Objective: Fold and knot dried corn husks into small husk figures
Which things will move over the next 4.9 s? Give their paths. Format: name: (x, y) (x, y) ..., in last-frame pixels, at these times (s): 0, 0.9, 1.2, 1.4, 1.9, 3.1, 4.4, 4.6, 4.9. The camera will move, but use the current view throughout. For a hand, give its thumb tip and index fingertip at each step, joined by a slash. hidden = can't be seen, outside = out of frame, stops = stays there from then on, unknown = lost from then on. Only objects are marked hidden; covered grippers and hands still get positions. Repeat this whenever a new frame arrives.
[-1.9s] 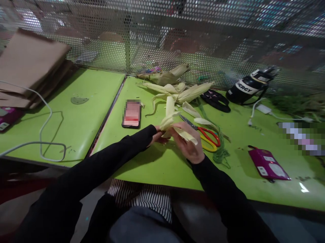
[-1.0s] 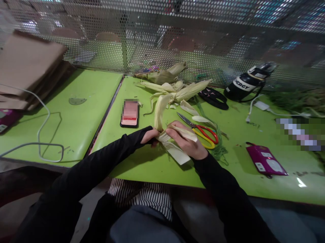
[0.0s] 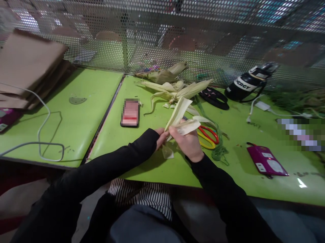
small knotted corn husk figure: (171, 130) (160, 122) (167, 129) (164, 131) (168, 131) (168, 133) (170, 134) (169, 134) (167, 132)
left hand: (167, 132)/(164, 140) (160, 124)/(159, 125) unknown
right hand: (167, 127)/(169, 129) (167, 131)/(172, 130) (171, 133)/(160, 128) (174, 127)/(167, 114) (172, 121)/(173, 122) (174, 126)/(165, 122) (170, 131)/(165, 129) (168, 134)/(166, 132) (170, 130)/(167, 130)

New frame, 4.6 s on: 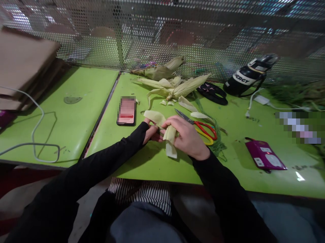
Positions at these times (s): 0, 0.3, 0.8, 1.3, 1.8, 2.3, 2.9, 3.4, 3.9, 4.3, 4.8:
small knotted corn husk figure: (166, 132) (164, 129) (162, 131) (162, 127) (163, 127) (162, 123) (161, 121) (162, 121) (161, 121) (163, 121) (163, 122)
left hand: (161, 127)/(157, 121) (162, 126)/(156, 125) (165, 129)/(158, 127) (163, 125)/(155, 123) (163, 126)/(153, 125) (163, 120)/(152, 123) (159, 120)/(153, 124) (159, 119)/(154, 123) (157, 118)/(156, 122) (161, 120)/(158, 123) (164, 122)/(159, 124)
right hand: (165, 131)/(163, 129) (167, 127)/(164, 128) (161, 131)/(161, 129) (167, 122)/(160, 117) (166, 123)/(172, 134) (167, 122)/(165, 108) (166, 122)/(160, 109) (165, 120)/(158, 118) (165, 121)/(158, 121) (167, 118)/(164, 119) (165, 124)/(162, 125)

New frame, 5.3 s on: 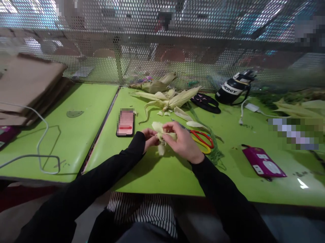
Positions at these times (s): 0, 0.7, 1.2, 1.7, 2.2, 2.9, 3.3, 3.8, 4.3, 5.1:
small knotted corn husk figure: (160, 136) (160, 132) (163, 143) (179, 135) (164, 141) (170, 139) (163, 134) (163, 140) (167, 140) (153, 132)
left hand: (163, 136)/(155, 136) (158, 138)/(150, 137) (161, 147)/(163, 147) (158, 146)/(150, 144) (164, 147)/(170, 145) (170, 146)/(169, 145) (162, 138)/(164, 138) (164, 140)/(166, 144) (168, 143)/(165, 151) (161, 136)/(155, 135)
right hand: (163, 135)/(162, 129) (176, 122)/(161, 116) (159, 141)/(157, 136) (185, 118)/(185, 119) (162, 131)/(164, 130) (172, 124)/(174, 121) (165, 128)/(165, 129) (160, 133)/(160, 133) (170, 124)/(167, 129) (165, 142)/(165, 148)

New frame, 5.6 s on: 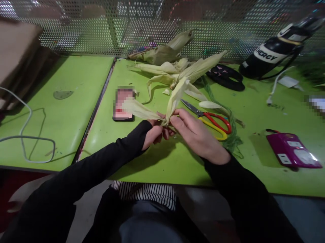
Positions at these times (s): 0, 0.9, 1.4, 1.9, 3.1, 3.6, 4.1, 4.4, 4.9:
small knotted corn husk figure: (165, 120) (168, 122) (168, 127) (162, 119) (173, 129) (178, 130) (171, 125) (161, 118) (163, 117)
left hand: (169, 125)/(168, 133) (173, 130)/(169, 128) (171, 132)/(167, 138) (160, 115)/(165, 121) (180, 137)/(182, 134) (181, 131)/(182, 143) (170, 121)/(174, 136) (165, 123)/(166, 123) (167, 121)/(165, 121)
right hand: (169, 116)/(167, 122) (173, 118)/(169, 117) (172, 120)/(174, 127) (163, 124)/(167, 126) (167, 118)/(171, 120) (172, 111)/(168, 118) (176, 109)/(167, 121) (165, 121)/(169, 123) (170, 123)/(177, 129)

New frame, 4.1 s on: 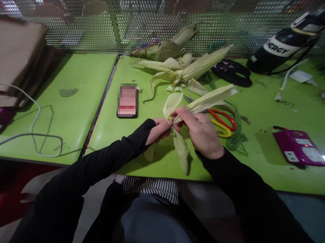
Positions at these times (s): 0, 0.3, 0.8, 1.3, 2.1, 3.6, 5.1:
small knotted corn husk figure: (174, 121) (165, 115) (166, 114) (169, 117) (168, 114) (157, 115) (167, 110)
left hand: (173, 118)/(177, 132) (168, 120)/(169, 119) (170, 117)/(169, 117) (169, 120)/(166, 115) (173, 115)/(167, 116) (161, 105)/(162, 109) (175, 121)/(167, 112)
right hand: (179, 105)/(170, 118) (168, 117)/(172, 120) (173, 119)/(180, 125) (173, 116)/(172, 123) (168, 125)/(169, 125) (163, 124)/(155, 123) (171, 108)/(169, 114)

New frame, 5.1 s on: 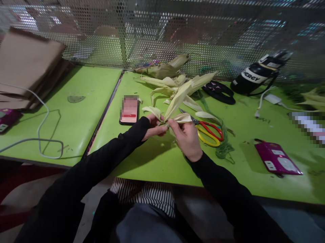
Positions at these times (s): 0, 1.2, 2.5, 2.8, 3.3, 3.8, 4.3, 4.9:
small knotted corn husk figure: (165, 120) (165, 123) (165, 125) (167, 126) (170, 128) (169, 130) (166, 127) (169, 127)
left hand: (172, 129)/(164, 121) (172, 130)/(164, 128) (167, 136)/(163, 134) (169, 130)/(168, 131) (172, 133)/(169, 136) (171, 132)/(164, 136) (172, 132)/(166, 128) (166, 131)/(166, 126)
right hand: (168, 119)/(166, 124) (165, 126)/(169, 121) (164, 131)/(161, 132) (168, 122)/(171, 121) (171, 121)/(171, 121) (176, 123)/(168, 130) (167, 129)/(161, 123) (173, 124)/(171, 124)

